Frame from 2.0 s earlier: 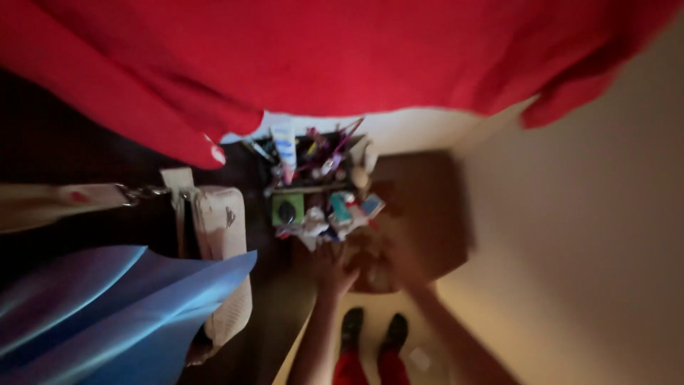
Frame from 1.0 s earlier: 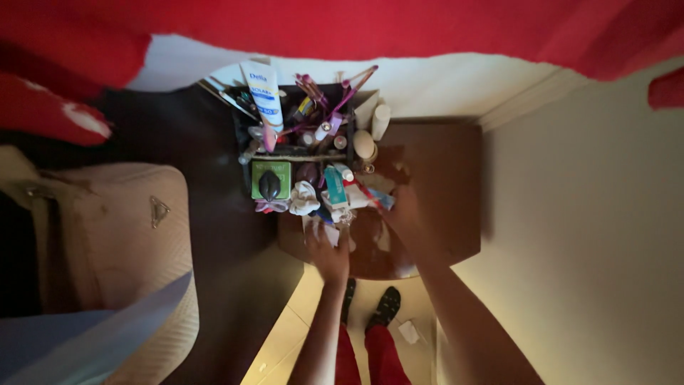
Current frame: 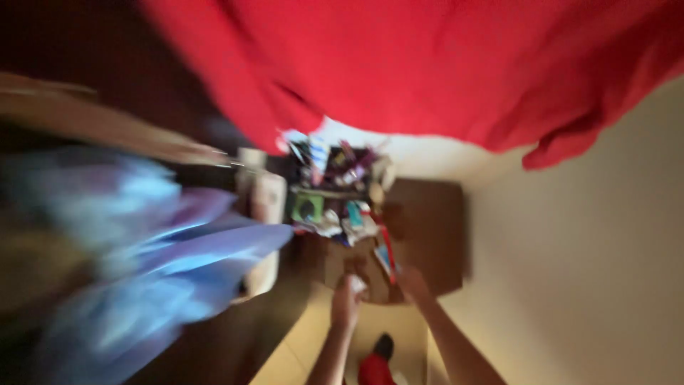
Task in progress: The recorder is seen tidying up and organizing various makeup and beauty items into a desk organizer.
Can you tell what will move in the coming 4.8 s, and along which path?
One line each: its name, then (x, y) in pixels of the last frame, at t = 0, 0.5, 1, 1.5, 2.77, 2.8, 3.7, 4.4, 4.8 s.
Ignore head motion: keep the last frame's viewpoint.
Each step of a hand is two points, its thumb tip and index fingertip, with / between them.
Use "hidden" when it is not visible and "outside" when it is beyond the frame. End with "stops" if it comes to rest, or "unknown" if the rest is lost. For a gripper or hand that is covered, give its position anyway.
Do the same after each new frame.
white tissue paper: (357, 284) (323, 311) outside outside hidden hidden hidden hidden hidden
blue and white packet with red ribbon: (385, 258) (344, 310) outside outside hidden hidden hidden hidden hidden
left hand: (355, 283)/(358, 280) (329, 316)/(319, 309) outside outside outside outside outside (395, 384)/(386, 347) (420, 324)/(415, 295)
right hand: (391, 272)/(395, 277) (354, 312)/(358, 320) outside outside outside outside outside outside/(412, 343) (432, 317)/(445, 282)

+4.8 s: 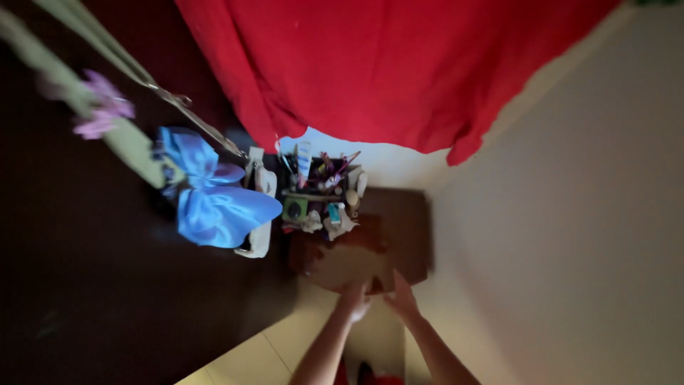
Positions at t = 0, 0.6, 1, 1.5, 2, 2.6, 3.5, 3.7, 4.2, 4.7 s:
small bottle with oval beige cap: (352, 198) (352, 198) (352, 198) (340, 194) (357, 216) (366, 224) (369, 228) stops
left hand: (371, 302)/(368, 279) (354, 244)/(349, 231) (352, 223)/(350, 217) (351, 248)/(348, 245) (348, 253)/(348, 256) (344, 246)/(344, 241) (331, 240)/(335, 242) (336, 233)/(336, 242) (346, 235)/(337, 233) (346, 238)/(345, 239)
right hand: (383, 297)/(393, 268) (359, 238)/(362, 221) (355, 220)/(359, 206) (335, 198)/(343, 195) (351, 226)/(358, 204) (361, 230)/(362, 218) (363, 234)/(368, 221) stops

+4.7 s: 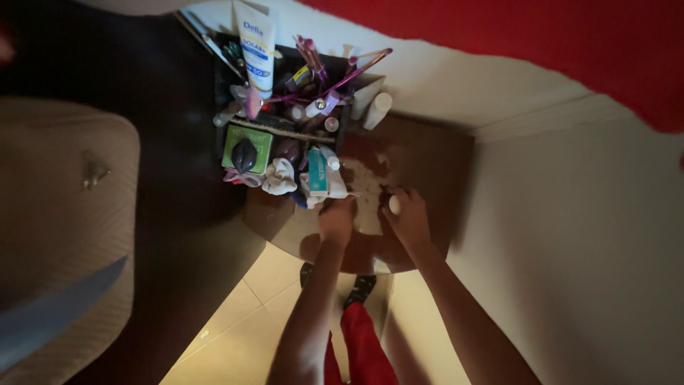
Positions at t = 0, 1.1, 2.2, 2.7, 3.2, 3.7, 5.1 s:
small bottle with oval beige cap: (394, 203) (249, 346) outside outside outside outside hidden
left hand: (349, 200)/(348, 200) outside outside outside outside outside outside
right hand: (383, 209)/(393, 187) (242, 381)/(211, 353) outside outside outside outside outside

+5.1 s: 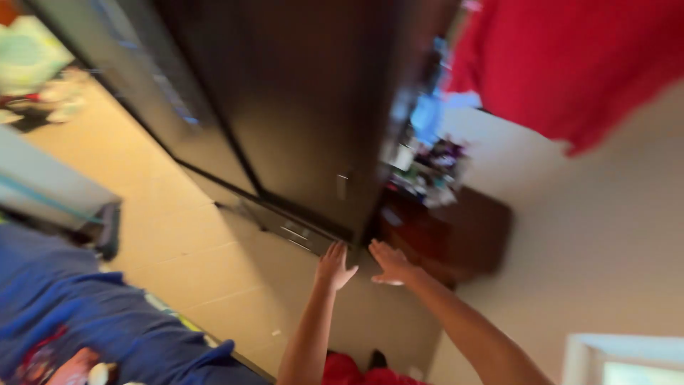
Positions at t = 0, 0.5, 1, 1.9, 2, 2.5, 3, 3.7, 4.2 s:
beige cosmetic tube: hidden hidden hidden hidden hidden (494, 173) (458, 222) (354, 246) (239, 316)
small white lotion bottle: hidden (463, 170) (463, 170) (478, 172) (472, 173) (494, 197) (471, 224) (367, 238) (235, 308)
left hand: (357, 267)/(343, 242) (431, 264)/(429, 235) (446, 223)/(450, 215) (470, 179)/(469, 170) (466, 177)/(466, 168) (494, 182)/(497, 173) (459, 235)/(463, 236) (362, 250)/(356, 249) (242, 322)/(236, 315)
right hand: (373, 282)/(368, 245) (449, 273)/(467, 249) (453, 251)/(471, 238) (471, 176)/(474, 169) (466, 174)/(471, 166) (484, 198)/(490, 196) (462, 224)/(471, 221) (365, 244)/(357, 233) (241, 313)/(225, 305)

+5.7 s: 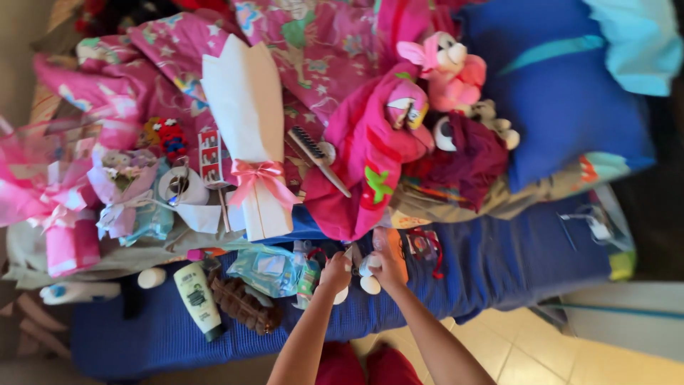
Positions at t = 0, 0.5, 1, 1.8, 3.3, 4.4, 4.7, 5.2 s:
beige cosmetic tube: (352, 256) (321, 264) stops
small white lotion bottle: (370, 264) (340, 276) stops
left hand: (344, 275)/(348, 264) (335, 271)/(333, 262) (271, 347)/(248, 335) outside outside outside outside outside
right hand: (368, 267)/(372, 252) (368, 243)/(369, 232) (279, 321)/(263, 308) outside outside outside outside outside

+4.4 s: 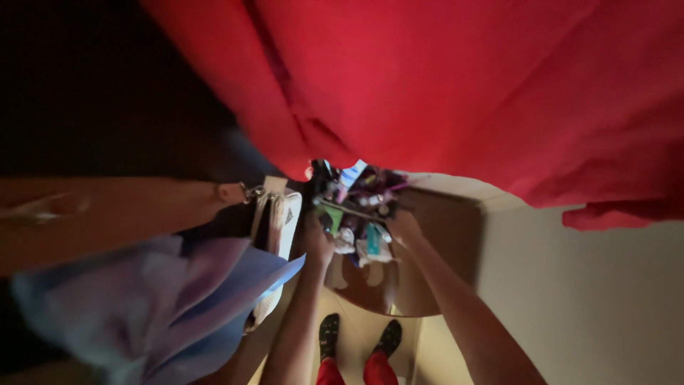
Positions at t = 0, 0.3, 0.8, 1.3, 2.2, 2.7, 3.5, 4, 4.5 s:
black makeup organizer filled with cosmetics: (356, 212) (375, 238) (387, 258) (391, 259) (366, 294) (325, 365) outside outside outside
left hand: (327, 231)/(315, 208) (341, 258)/(329, 237) (347, 252)/(343, 235) (352, 245)/(358, 232) (315, 305)/(312, 296) outside outside outside outside
right hand: (387, 216)/(389, 214) (405, 245)/(408, 242) (418, 272)/(423, 274) (424, 258)/(430, 259) (412, 294)/(400, 284) (349, 341)/(347, 320) outside outside outside

